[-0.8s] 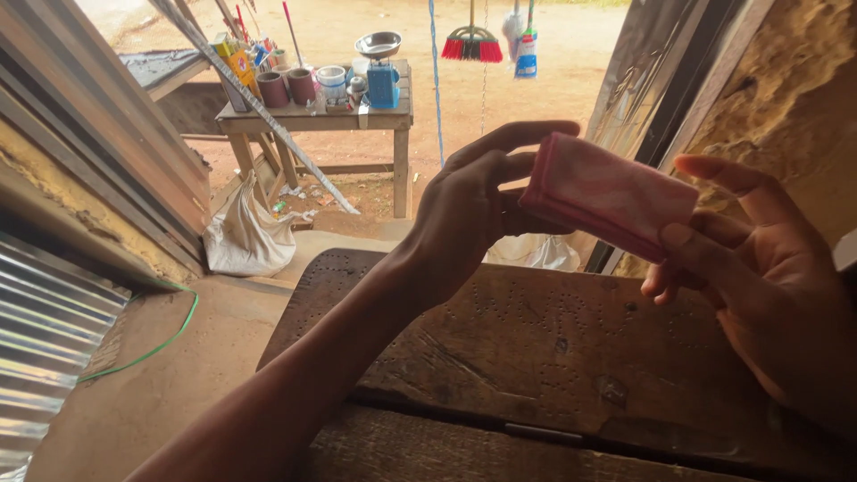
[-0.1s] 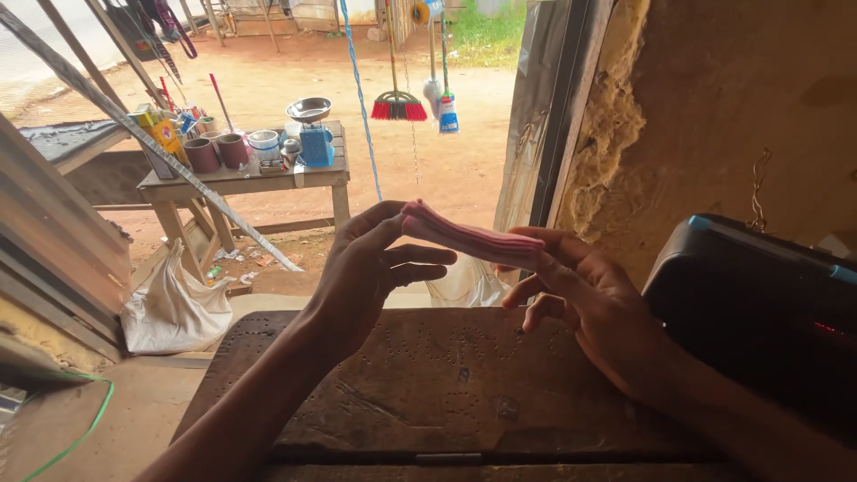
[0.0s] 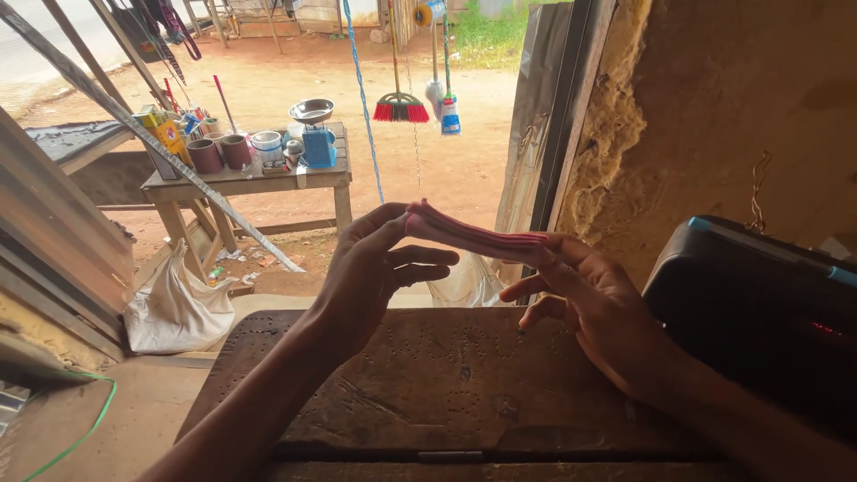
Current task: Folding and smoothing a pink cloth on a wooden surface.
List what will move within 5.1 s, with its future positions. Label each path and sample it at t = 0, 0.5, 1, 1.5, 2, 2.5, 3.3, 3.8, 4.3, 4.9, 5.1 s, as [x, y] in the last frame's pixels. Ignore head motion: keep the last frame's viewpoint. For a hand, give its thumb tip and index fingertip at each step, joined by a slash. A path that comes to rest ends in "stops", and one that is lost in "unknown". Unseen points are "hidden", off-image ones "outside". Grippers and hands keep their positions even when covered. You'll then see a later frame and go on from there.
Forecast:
folded pink cloth: [475, 237] [475, 246] [499, 284] [489, 321] [514, 343] [358, 328] [524, 340] [468, 334] [490, 312] [463, 332] [484, 326]
left hand: [409, 216]/[432, 218] [412, 215]/[436, 221] [464, 251]/[463, 222] [468, 283]/[460, 284] [528, 324]/[526, 254] [362, 339]/[361, 314] [538, 334]/[515, 300] [468, 258]/[461, 269] [484, 284]/[469, 288] [471, 252]/[469, 265] [483, 278]/[476, 262]
right hand: [539, 256]/[512, 248] [503, 298]/[506, 233] [539, 264]/[521, 254] [513, 294]/[512, 288] [537, 287]/[520, 274] [525, 290]/[514, 273] [513, 281]/[503, 271] [487, 330]/[485, 299] [497, 311]/[499, 287] [478, 366]/[479, 341] [509, 302]/[504, 300]

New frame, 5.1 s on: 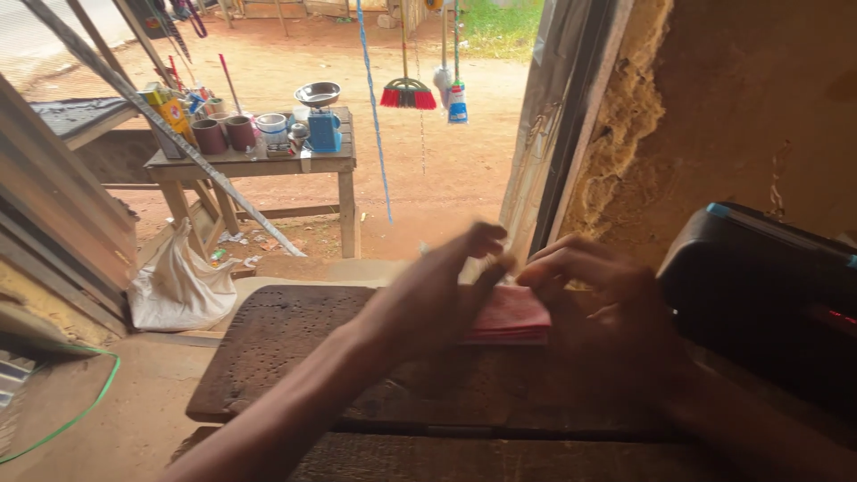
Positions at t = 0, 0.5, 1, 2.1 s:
folded pink cloth: [502, 315] [513, 329] [514, 332] [502, 333]
left hand: [502, 266]/[494, 250] [521, 318]/[506, 298] [519, 315]/[490, 316] [496, 299]/[484, 296]
right hand: [529, 291]/[523, 290] [513, 292]/[509, 270] [512, 306]/[510, 286] [512, 302]/[516, 292]

